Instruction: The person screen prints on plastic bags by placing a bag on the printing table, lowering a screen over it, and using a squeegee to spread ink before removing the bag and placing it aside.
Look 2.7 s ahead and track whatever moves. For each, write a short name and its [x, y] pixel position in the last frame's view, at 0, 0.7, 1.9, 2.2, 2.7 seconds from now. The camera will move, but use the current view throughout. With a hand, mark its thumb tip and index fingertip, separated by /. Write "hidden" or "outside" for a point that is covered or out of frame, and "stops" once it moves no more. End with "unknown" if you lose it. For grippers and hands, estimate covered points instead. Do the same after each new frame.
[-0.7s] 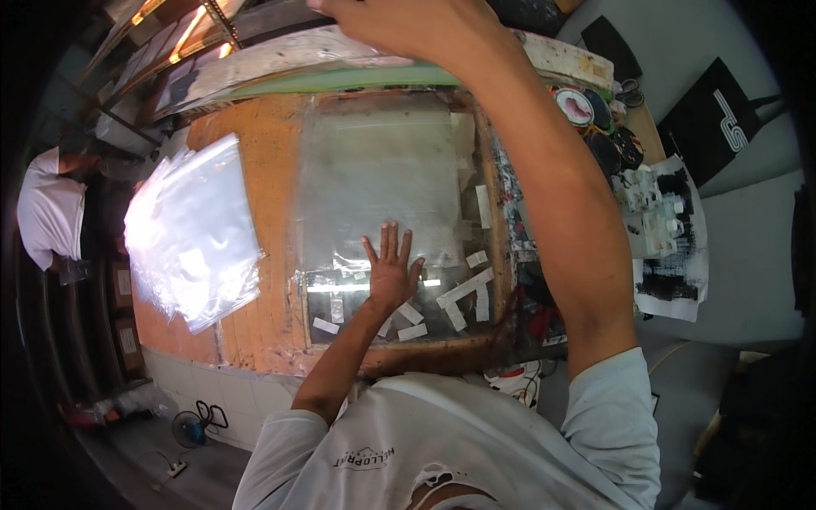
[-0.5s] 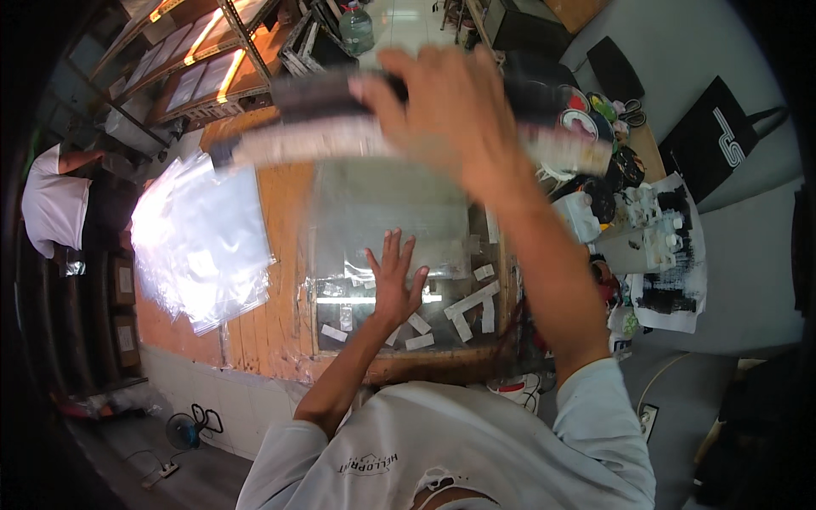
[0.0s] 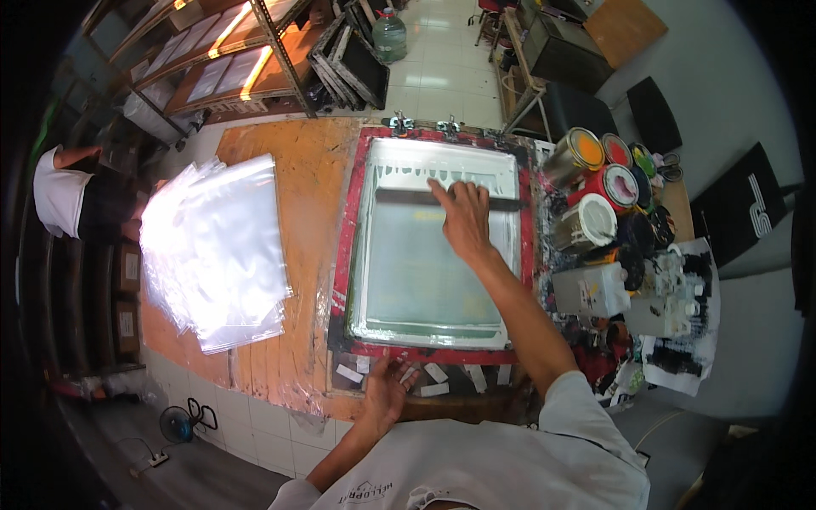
red-framed printing screen: [436, 242] [436, 243] [433, 245] [434, 249] [380, 203]
long dark squeegee: [449, 199] [440, 300] [444, 194] [443, 315] hidden
left hand: [384, 352]/[394, 353] [390, 354]/[398, 350] [386, 355]/[393, 351] [388, 357]/[390, 354] [375, 212]/[375, 194]
right hand: [454, 210]/[432, 181] [440, 305]/[416, 275] [435, 201]/[424, 167] [436, 323]/[417, 289] [438, 177]/[461, 133]

